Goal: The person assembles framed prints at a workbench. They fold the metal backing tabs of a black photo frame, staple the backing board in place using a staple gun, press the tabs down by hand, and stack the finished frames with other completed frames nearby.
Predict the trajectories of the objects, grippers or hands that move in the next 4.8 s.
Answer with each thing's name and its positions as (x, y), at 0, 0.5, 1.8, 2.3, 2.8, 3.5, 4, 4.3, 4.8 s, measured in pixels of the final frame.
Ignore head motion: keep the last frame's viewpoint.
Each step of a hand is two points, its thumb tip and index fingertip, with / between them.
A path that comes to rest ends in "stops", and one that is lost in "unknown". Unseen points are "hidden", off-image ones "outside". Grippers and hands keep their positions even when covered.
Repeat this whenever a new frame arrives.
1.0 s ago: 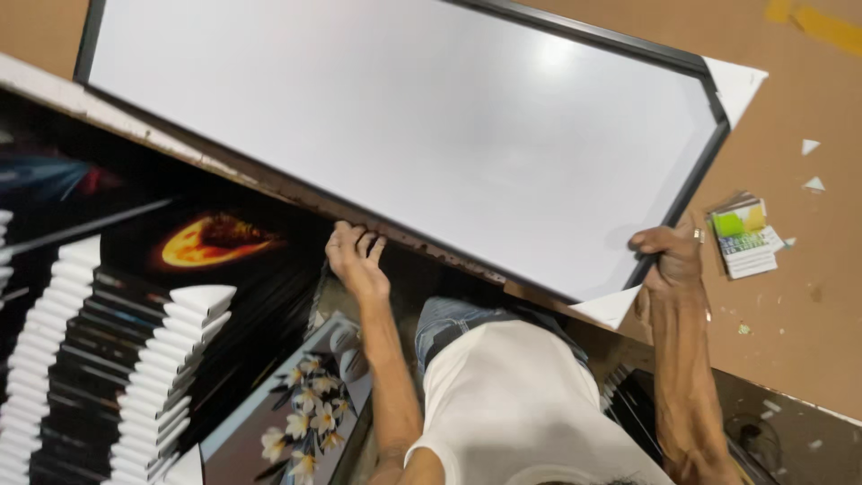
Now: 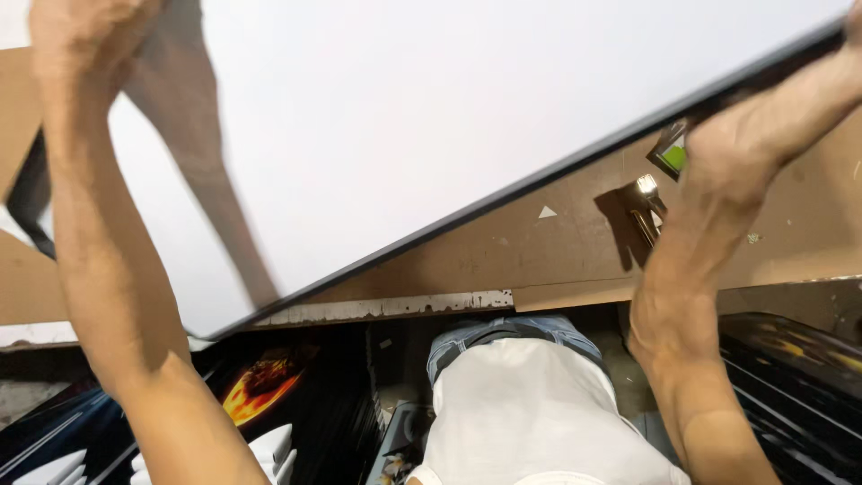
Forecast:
black frame with white backing: (431, 94) (370, 199) (369, 209) (369, 209) (377, 207) stops
metal staple gun: (649, 209) (649, 209) (649, 209) (649, 209) (649, 209) (649, 209) (649, 209) (649, 209) (653, 173)
printed corner card: (672, 148) (672, 148) (629, 136) (576, 111) (559, 132) (554, 136) (560, 130) (558, 126) (557, 122)
left hand: (181, 28)/(155, 35) (321, 144)/(295, 148) (551, 136)/(546, 123) (557, 89)/(550, 91) (538, 125)/(536, 125) (545, 138)/(552, 125) (581, 159)/(553, 123) (572, 147)/(554, 123) (565, 141)/(552, 126)

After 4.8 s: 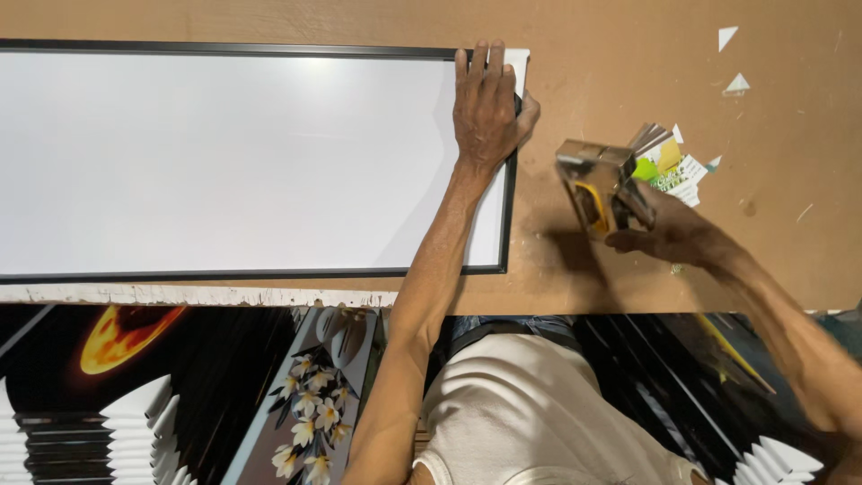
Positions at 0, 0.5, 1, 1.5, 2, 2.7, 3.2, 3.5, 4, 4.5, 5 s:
metal staple gun: (603, 189) (590, 75) (585, 67) (578, 73) (640, 61) hidden hidden hidden hidden hidden hidden
printed corner card: (516, 65) (526, 77) (527, 77) (526, 80) (511, 60) hidden hidden hidden hidden hidden hidden
printed corner card: (669, 172) (669, 172) (669, 172) (669, 172) (669, 172) (655, 177) (573, 270) (559, 295) (572, 274) (553, 271) (534, 291)
stack of printed cards: (667, 166) (667, 166) (667, 166) (667, 166) (667, 166) (667, 166) (667, 166) (667, 166) (667, 166) (651, 183) (663, 178)
left hand: (520, 94)/(509, 69) (527, 104)/(518, 83) (532, 100)/(523, 82) (531, 105)/(521, 87) (520, 91)/(504, 65) (520, 243)/(523, 235) (562, 268)/(559, 255) (547, 311)/(540, 300) (558, 279)/(551, 272) (544, 273)/(542, 265) (526, 290)/(525, 284)
right hand: (610, 243)/(610, 196) (632, 109)/(625, 78) (621, 85)/(615, 60) (612, 82)/(611, 66) (670, 89)/(700, 84) (641, 213)/(689, 188) (562, 291)/(614, 247) (586, 269)/(596, 253) (642, 194)/(644, 187) (633, 187)/(629, 176) (657, 193)/(668, 169)

